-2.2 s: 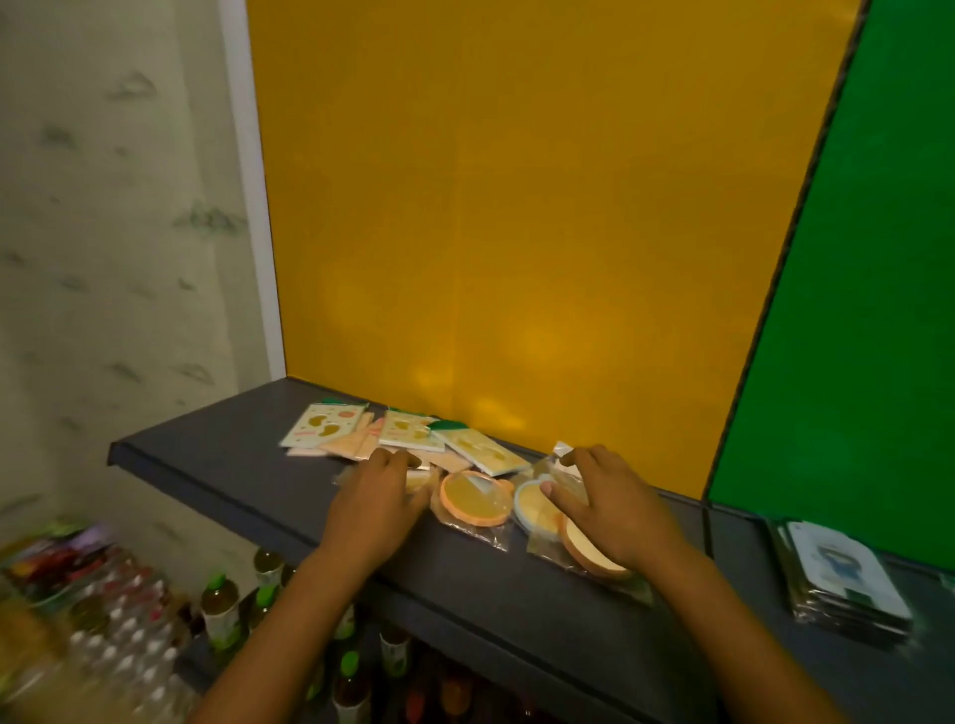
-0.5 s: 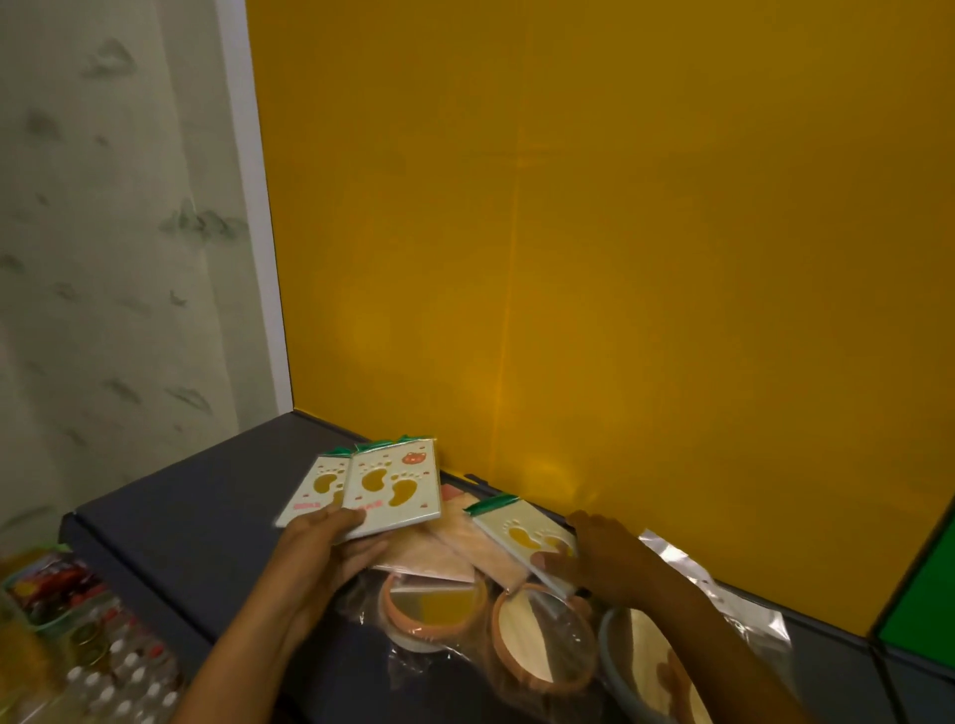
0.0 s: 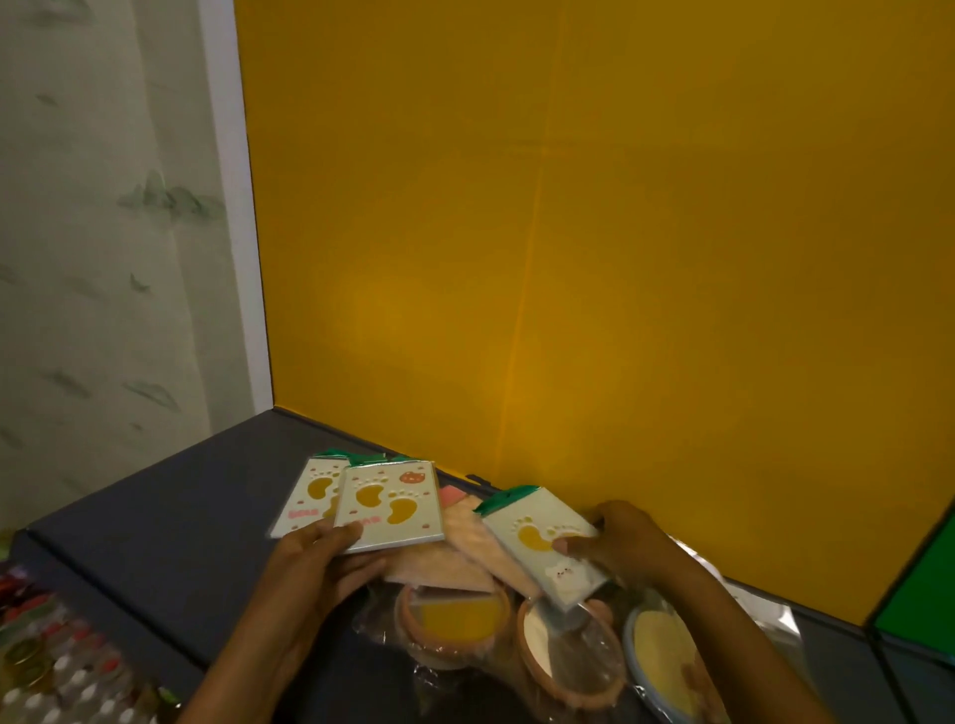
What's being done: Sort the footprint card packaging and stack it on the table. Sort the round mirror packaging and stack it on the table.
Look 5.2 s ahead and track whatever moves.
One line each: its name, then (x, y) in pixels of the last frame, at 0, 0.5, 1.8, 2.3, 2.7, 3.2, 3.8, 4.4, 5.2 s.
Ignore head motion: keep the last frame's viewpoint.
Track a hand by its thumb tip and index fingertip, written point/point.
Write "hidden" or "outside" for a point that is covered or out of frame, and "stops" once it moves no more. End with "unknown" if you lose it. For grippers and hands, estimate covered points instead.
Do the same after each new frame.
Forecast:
white footprint card pack with red dots: (388, 503) (422, 522) outside outside outside outside outside outside outside
white footprint card pack with cat picture: (543, 543) (586, 554) outside outside outside outside outside hidden hidden
left hand: (365, 526)/(365, 514) (398, 547)/(402, 532) outside outside outside outside outside outside outside
right hand: (556, 547)/(573, 541) (620, 531)/(625, 527) outside outside outside outside outside outside outside

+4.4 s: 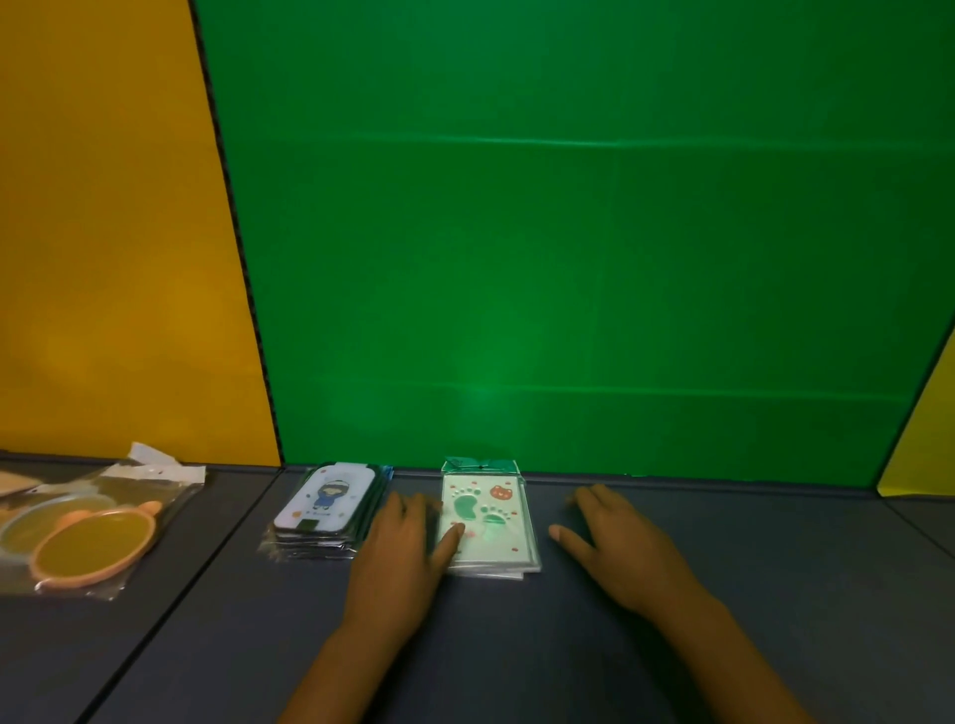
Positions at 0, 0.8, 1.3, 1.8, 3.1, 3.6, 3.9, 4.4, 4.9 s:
bagged orange bear-ear round mirror: outside outside outside outside outside outside outside outside (38, 511)
bagged orange bear-ear round mirror: (93, 546) (93, 546) (93, 546) (93, 546) (92, 548) (107, 547) (80, 545) (105, 542) (221, 536)
left hand: (464, 522)/(440, 500) outside outside outside outside outside outside outside outside
right hand: (551, 520)/(566, 493) (142, 607)/(201, 551) outside outside (42, 493)/(81, 464) (41, 559)/(132, 517) (32, 562)/(62, 549) (115, 532)/(111, 542) (239, 534)/(286, 496)

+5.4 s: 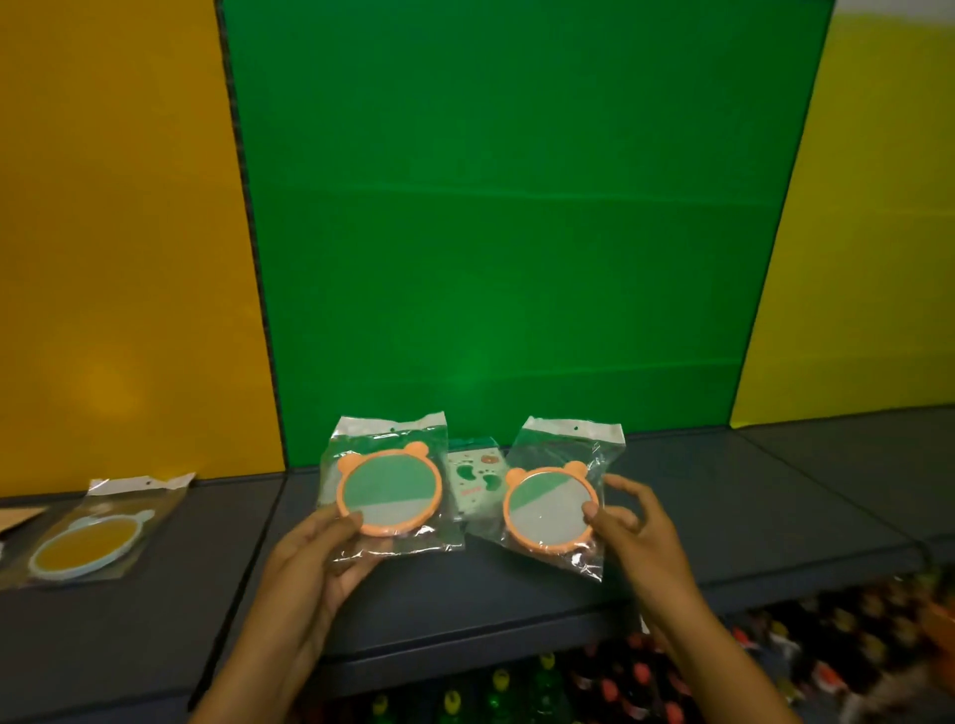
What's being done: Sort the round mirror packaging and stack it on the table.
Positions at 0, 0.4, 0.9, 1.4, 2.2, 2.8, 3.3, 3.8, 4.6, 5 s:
bagged orange bear-ear round mirror: (389, 491) (470, 449) (483, 423) (505, 436) (587, 446) (598, 463) (598, 463) (598, 463) hidden hidden
bagged orange bear-ear round mirror: (551, 509) (605, 473) (586, 466) (587, 466) (611, 482) (611, 482) (611, 482) hidden hidden hidden
left hand: (361, 519)/(375, 502) (447, 467)/(453, 456) (467, 434)/(469, 429) (496, 451)/(494, 444) (580, 454)/(577, 453) (602, 466)/(563, 457) (570, 454)/(538, 431) (441, 503)/(392, 483) outside outside
right hand: (585, 506)/(598, 478) (636, 471)/(643, 446) (611, 453)/(622, 431) (603, 453)/(604, 457) (652, 449)/(649, 430) (661, 452)/(659, 437) (638, 449)/(633, 428) (523, 485)/(515, 449) (162, 596)/(179, 537) (99, 532)/(118, 496)

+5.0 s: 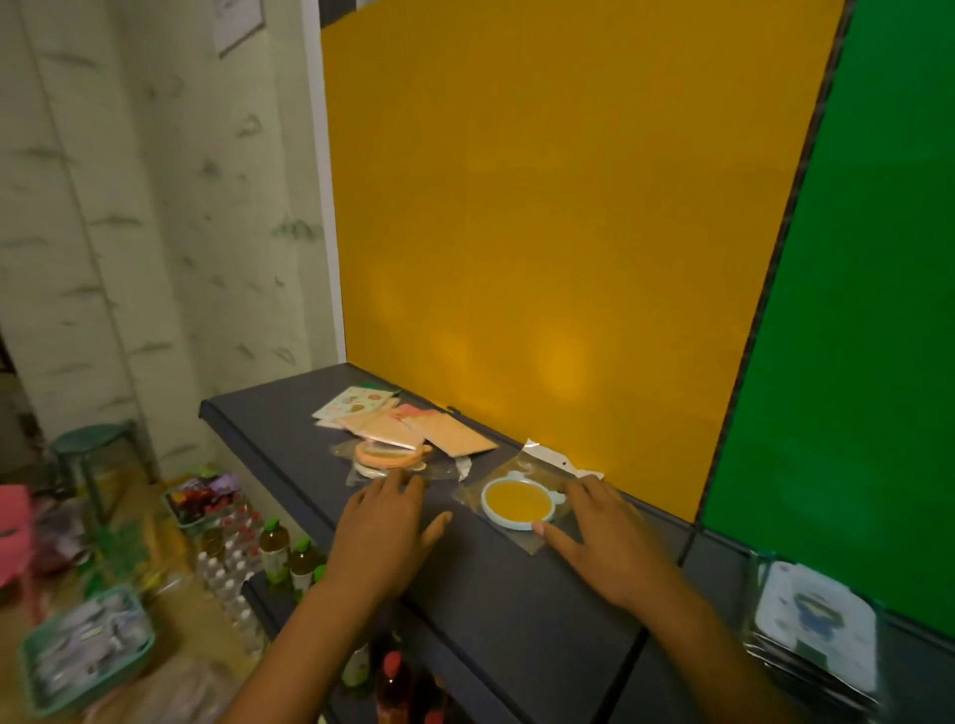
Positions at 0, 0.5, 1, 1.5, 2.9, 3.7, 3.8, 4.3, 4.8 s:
bagged blue bear-ear round mirror: (518, 502) (518, 502) (521, 507) (440, 451) (308, 444) (413, 445) (438, 452) (552, 515) (804, 683)
pink quilted rectangular packet: (451, 433) (451, 433) (451, 433) (451, 433) (433, 426) (497, 462) (518, 466) (719, 531) outside
left hand: (452, 508)/(433, 468) (508, 492)/(481, 465) (515, 501)/(485, 490) (417, 430)/(413, 435) (275, 438)/(279, 441) (379, 432)/(384, 430) (402, 439)/(409, 438) (512, 504)/(516, 506) (776, 697)/(782, 703)
right hand: (535, 516)/(554, 484) (562, 500)/(579, 469) (566, 478)/(586, 453) (515, 436)/(535, 419) (428, 437)/(460, 437) (531, 469)/(523, 478) (558, 485)/(542, 487) (770, 585)/(772, 567) outside

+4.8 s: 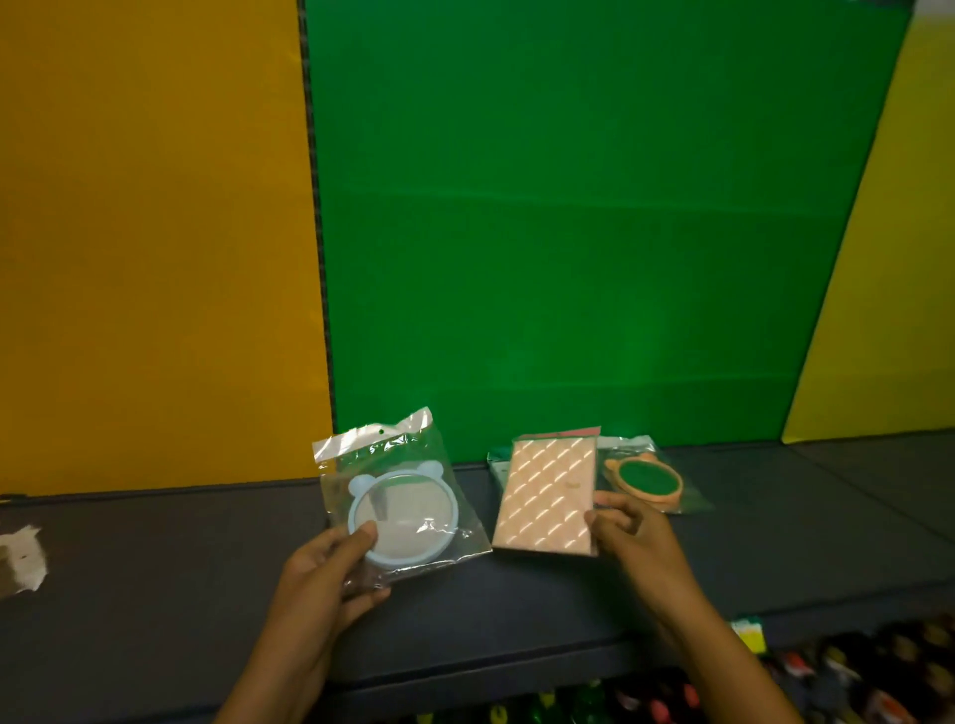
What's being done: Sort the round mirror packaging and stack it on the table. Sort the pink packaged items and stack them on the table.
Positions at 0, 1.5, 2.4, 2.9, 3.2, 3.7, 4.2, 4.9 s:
bagged blue bear-ear round mirror: (403, 518) (646, 457) (647, 472) (668, 466) (668, 466) (668, 466) (668, 466) hidden
pink quilted rectangular packet: (548, 494) (756, 424) (768, 443) (764, 472) (756, 477) (756, 477) (756, 477) hidden
left hand: (377, 527)/(383, 530) (634, 449)/(637, 458) (646, 462)/(611, 451) (685, 460)/(665, 443) (691, 462)/(670, 444) (684, 452)/(656, 433) (566, 508)/(524, 484) outside
right hand: (587, 515)/(585, 501) (783, 436)/(775, 427) (788, 453)/(780, 442) (792, 478)/(777, 475) (780, 484)/(772, 478) (751, 455)/(742, 436) (643, 487)/(632, 455) (302, 631)/(307, 566)

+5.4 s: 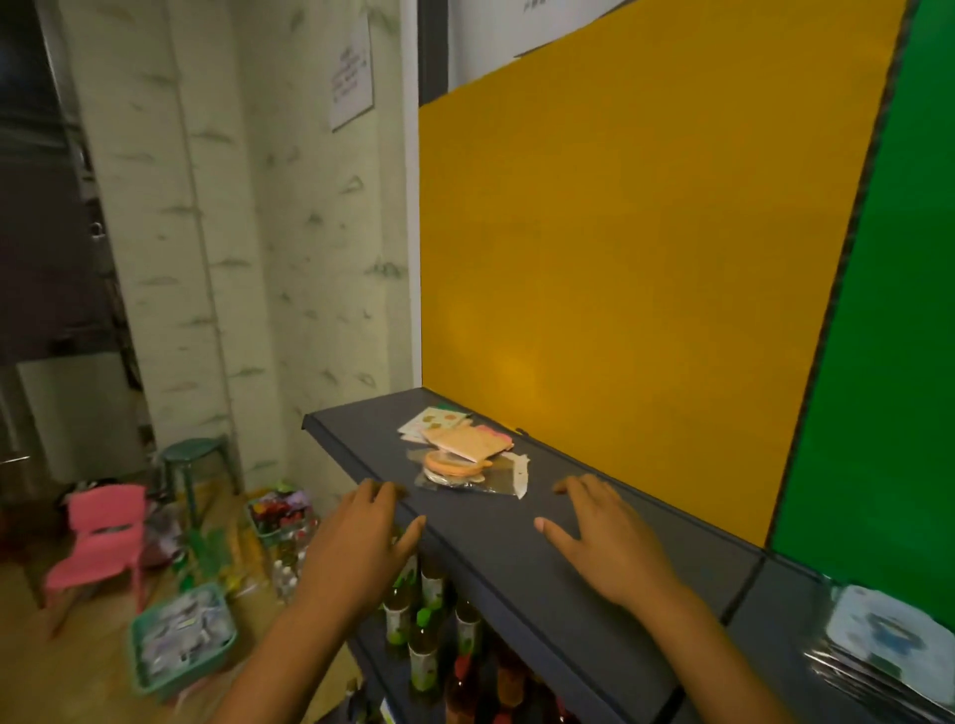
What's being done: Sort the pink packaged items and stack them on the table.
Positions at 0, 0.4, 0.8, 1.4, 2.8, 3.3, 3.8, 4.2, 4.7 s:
pink quilted rectangular packet: (470, 442) (470, 442) (470, 442) (476, 444) (413, 408) (425, 405) (479, 412) (566, 463) (796, 608)
bagged orange bear-ear round mirror: (454, 464) (454, 464) (454, 464) (454, 464) (446, 455) (480, 455) (566, 466) (702, 544) outside
left hand: (427, 513)/(410, 485) (436, 466)/(421, 446) (439, 427)/(429, 410) (462, 438)/(445, 428) (393, 409)/(393, 405) (405, 403)/(405, 399) (450, 415)/(454, 406) (522, 467)/(531, 454) (719, 620)/(728, 578)
right hand: (534, 512)/(551, 483) (517, 467)/(529, 443) (511, 439)/(524, 422) (510, 443)/(531, 429) (446, 452)/(473, 442) (493, 445)/(495, 449) (582, 460)/(596, 448) (733, 569)/(761, 537) outside

